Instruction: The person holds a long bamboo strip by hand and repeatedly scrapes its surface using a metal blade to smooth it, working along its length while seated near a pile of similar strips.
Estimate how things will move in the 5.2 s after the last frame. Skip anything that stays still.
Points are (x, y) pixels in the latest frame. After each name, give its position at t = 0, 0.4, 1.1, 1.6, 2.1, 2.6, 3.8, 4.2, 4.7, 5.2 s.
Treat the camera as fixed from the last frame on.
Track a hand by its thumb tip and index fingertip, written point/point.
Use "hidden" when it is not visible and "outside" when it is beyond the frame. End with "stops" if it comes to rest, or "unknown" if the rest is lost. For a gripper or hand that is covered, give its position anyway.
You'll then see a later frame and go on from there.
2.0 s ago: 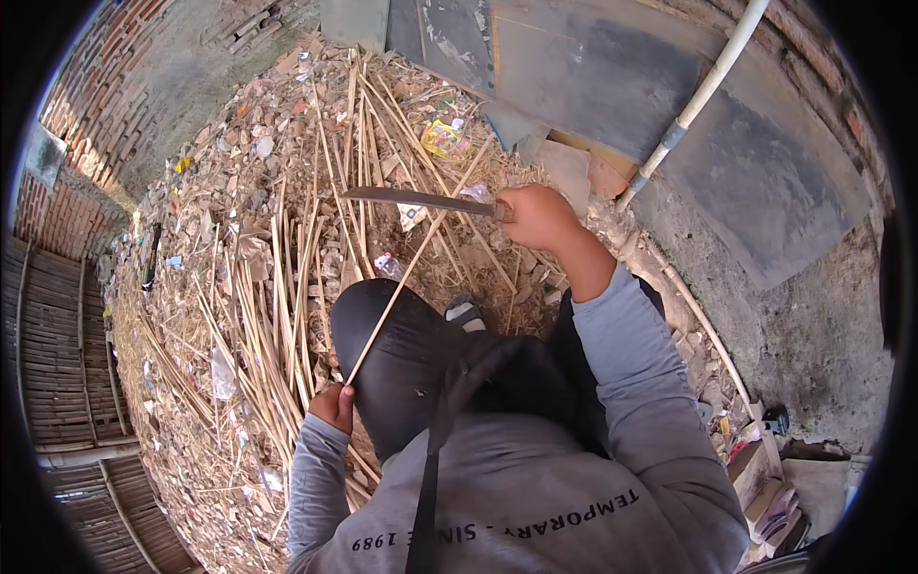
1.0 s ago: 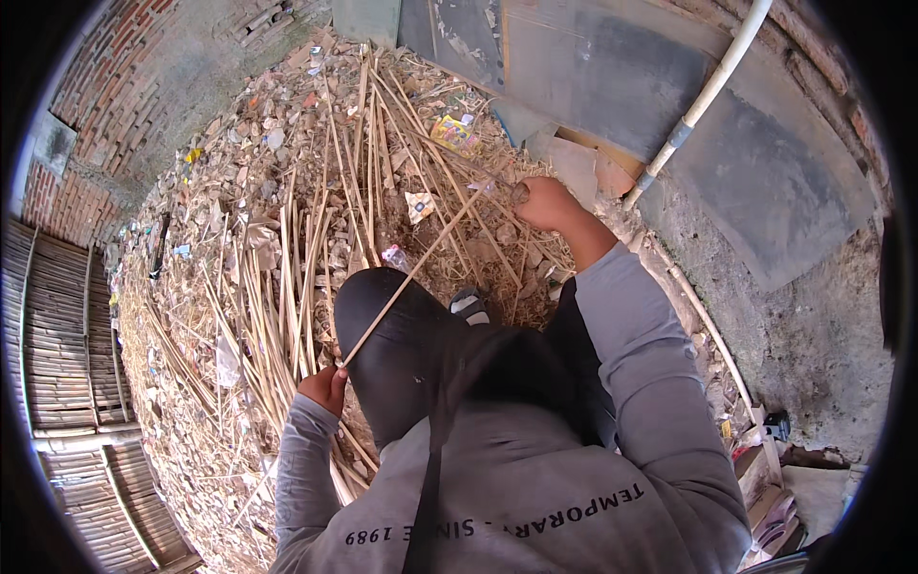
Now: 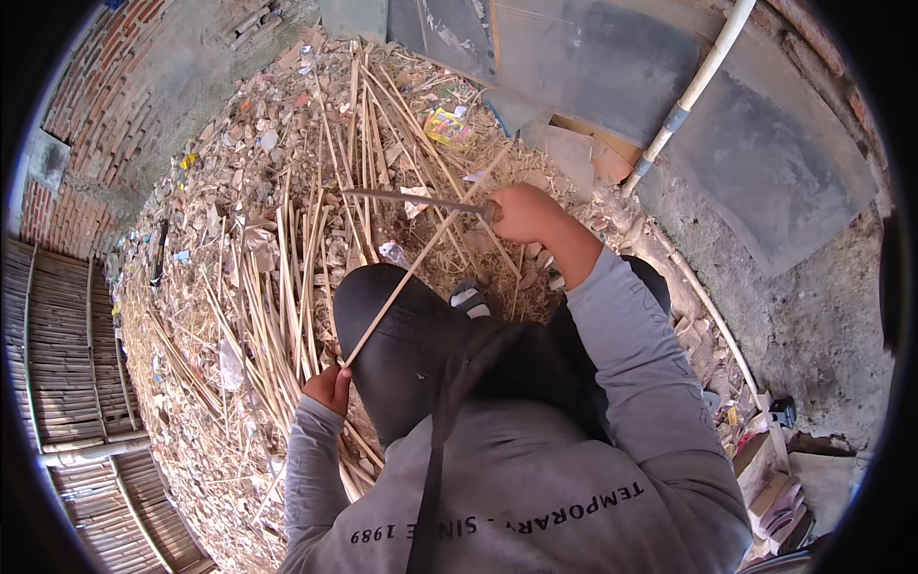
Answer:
long metal knife: (440, 202) (426, 225) (427, 227) (471, 172) (431, 214) (483, 174) (443, 200) (444, 174) (460, 174) (449, 174)
right hand: (503, 220)/(502, 209) (496, 233)/(497, 222) (492, 238)/(494, 226) (500, 217)/(497, 206) (497, 227)/(495, 216) (513, 209)/(513, 197) (503, 224)/(496, 213) (492, 214)/(489, 204) (487, 214)/(489, 201) (484, 214)/(492, 207)

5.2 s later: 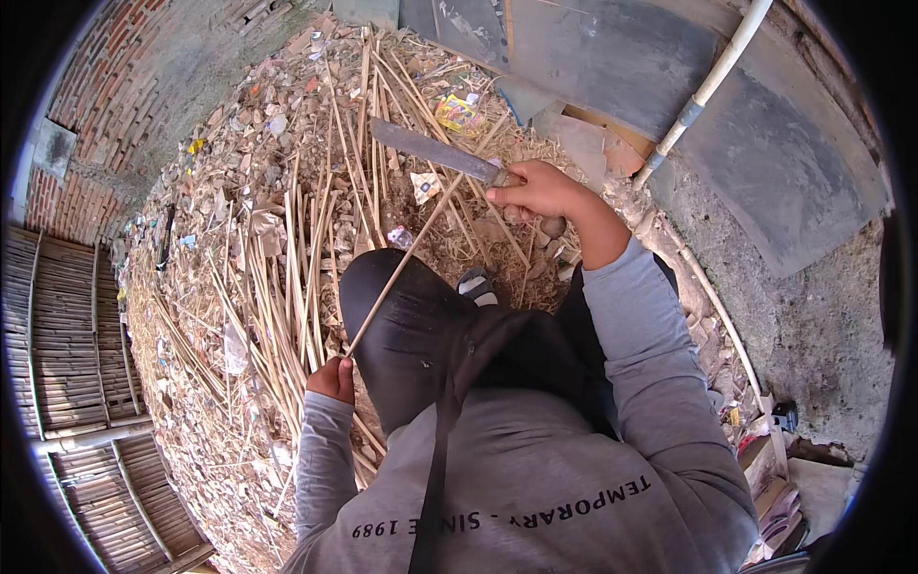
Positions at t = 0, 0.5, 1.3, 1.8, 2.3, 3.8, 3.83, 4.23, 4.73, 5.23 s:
long metal knife: (459, 161) (451, 171) (447, 172) (456, 162) (467, 137) (465, 131) (461, 134) (434, 177) (422, 171) (408, 228)
long bamboo strip: (390, 281) (390, 276) (394, 274) (391, 276) (386, 273) (380, 262) (380, 261) (386, 255) (383, 253) (392, 263)
left hand: (347, 357)/(345, 368) (348, 357)/(347, 371) (353, 356)/(351, 372) (350, 357)/(349, 372) (351, 357)/(351, 371) (347, 348)/(347, 364) (347, 347)/(348, 362) (353, 342)/(354, 357) (351, 341)/(354, 351) (360, 342)/(357, 360)
right hand: (494, 201)/(502, 195) (502, 211)/(503, 188) (505, 209)/(508, 189) (508, 198)/(508, 178) (509, 203)/(511, 182) (508, 198)/(512, 181) (509, 197)/(513, 182) (497, 214)/(492, 194) (484, 210)/(487, 183) (476, 240)/(474, 223)

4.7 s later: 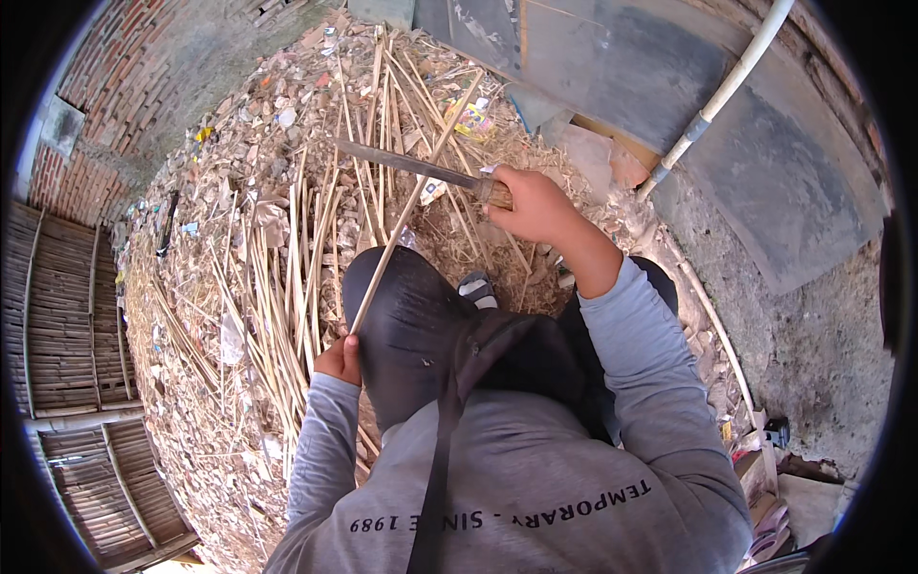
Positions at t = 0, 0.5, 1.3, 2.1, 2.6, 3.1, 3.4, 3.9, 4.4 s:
long metal knife: (433, 171) (415, 226) (423, 206) (417, 231) (460, 174) (465, 172) (416, 229) (439, 224) (425, 227)
long bamboo strip: (389, 250) (397, 260) (408, 264) (411, 266) (413, 262) (413, 263) (416, 261) (379, 305) (403, 280)
left hand: (352, 336)/(353, 346) (360, 337)/(356, 355) (366, 337)/(354, 354) (368, 337)/(356, 354) (370, 332)/(357, 350) (366, 334)/(352, 353) (372, 336)/(358, 353) (333, 379)/(313, 377) (349, 363)/(338, 373)
right hand: (492, 213)/(496, 186) (481, 242)/(480, 225) (489, 235)/(487, 220) (486, 249)/(486, 232) (507, 216)/(509, 205) (513, 210)/(515, 195) (488, 250)/(486, 236) (501, 242)/(499, 231) (494, 250)/(489, 234)

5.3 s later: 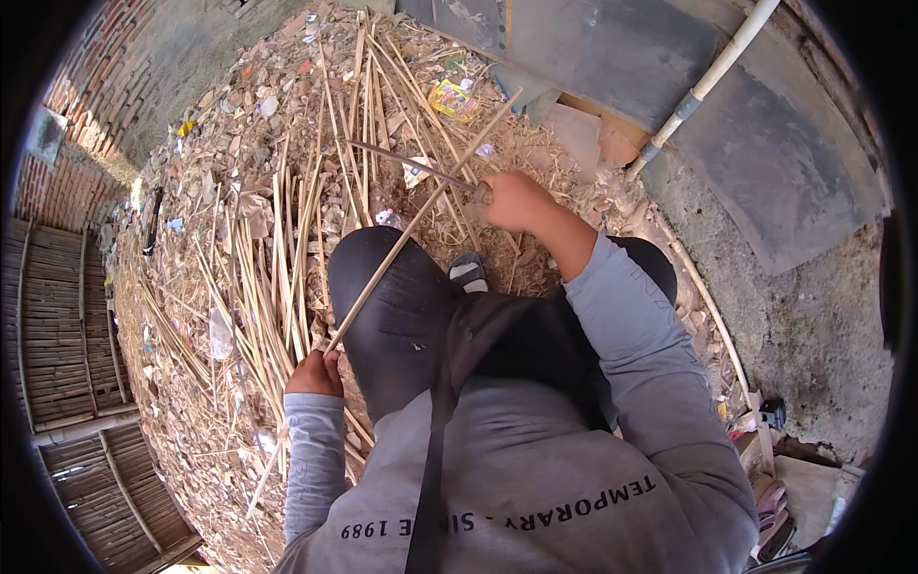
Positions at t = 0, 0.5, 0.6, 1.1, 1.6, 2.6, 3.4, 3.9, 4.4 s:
long metal knife: (433, 172) (426, 210) (424, 208) (418, 193) (441, 184) (405, 218) (416, 207) (466, 143) (463, 141)
left hand: (334, 351)/(321, 363) (339, 348)/(327, 366) (338, 347)/(325, 366) (343, 348)/(334, 367) (347, 345)/(338, 363) (339, 343)/(332, 359) (346, 335)/(335, 352) stops
right hand: (493, 208)/(488, 197) (492, 218)/(482, 205) (486, 221)/(481, 204) (473, 212)/(482, 188) (489, 219)/(494, 199) (469, 231)/(464, 213) (476, 220)/(478, 202) (500, 188)/(506, 172) (501, 185)/(510, 169)

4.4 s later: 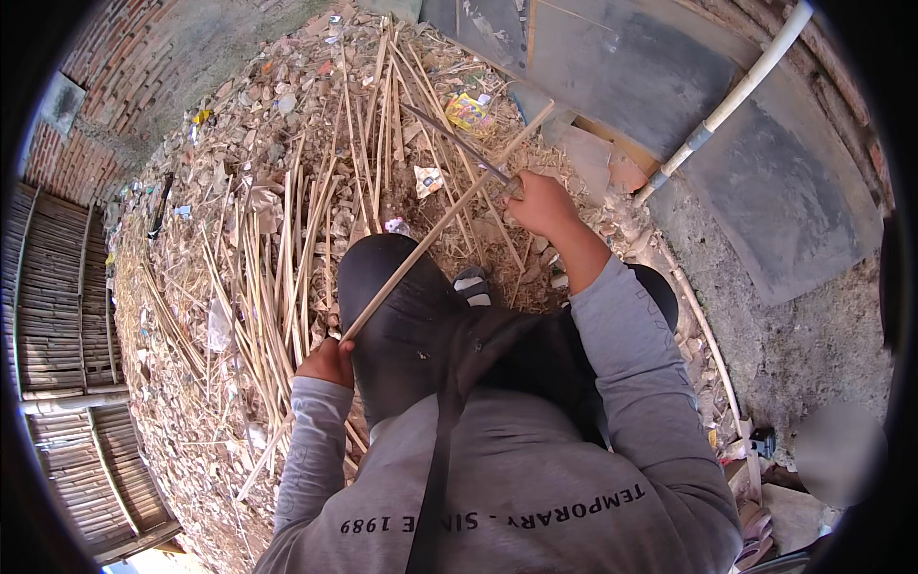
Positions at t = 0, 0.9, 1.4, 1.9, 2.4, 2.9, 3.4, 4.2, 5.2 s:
long metal knife: (476, 156) (432, 203) (419, 225) (429, 207) (427, 202) (427, 213) (485, 164) (493, 142) (445, 184)
right hand: (511, 203)/(520, 187) (492, 233)/(489, 217) (490, 247)/(484, 234) (491, 234)/(493, 222) (490, 229)/(488, 218) (490, 227)/(492, 214) (529, 204)/(531, 188) (531, 191)/(538, 180) (501, 215)/(503, 204)

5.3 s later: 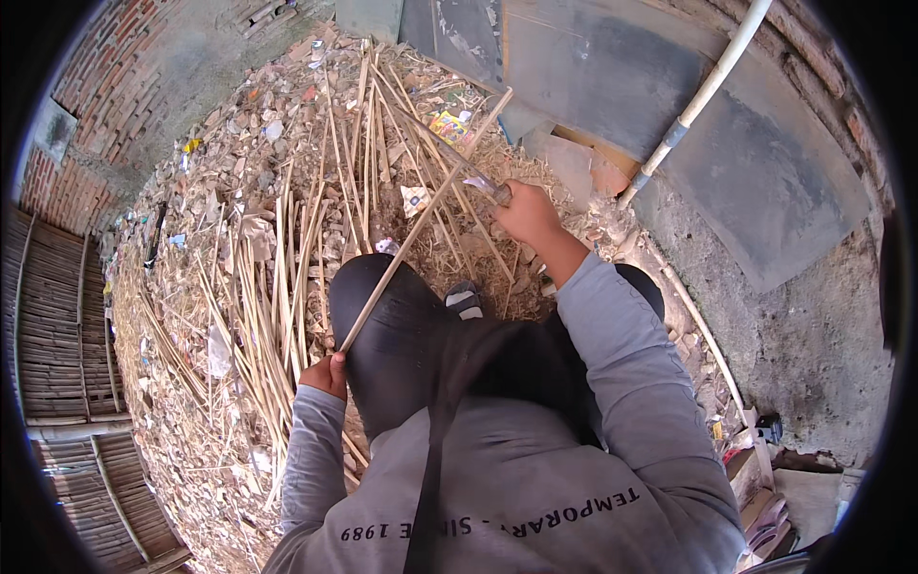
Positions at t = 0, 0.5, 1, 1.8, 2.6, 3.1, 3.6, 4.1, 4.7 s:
long metal knife: (463, 162) (468, 157) (455, 176) (460, 171) (447, 186) (436, 198) (419, 213) (421, 205) (433, 174)
long bamboo strip: (392, 267) (393, 268) (392, 290) (390, 289) (394, 280) (393, 285) (389, 284) (385, 279) (397, 285)
left hand: (340, 350)/(337, 366) (336, 350)/(332, 371) (318, 379)/(321, 406) (326, 381)/(327, 404) (326, 379)/(331, 405) (326, 378)/(335, 407) (332, 374)/(328, 392) (328, 372)/(321, 388) (335, 378)/(327, 396)
right hand: (497, 205)/(501, 196) (508, 202)/(509, 189) (497, 217)/(499, 201) (501, 212)/(499, 194) (500, 218)/(497, 200) (497, 221)/(495, 203) (485, 230)/(484, 214) (482, 229)/(481, 212) (496, 208)/(489, 184)

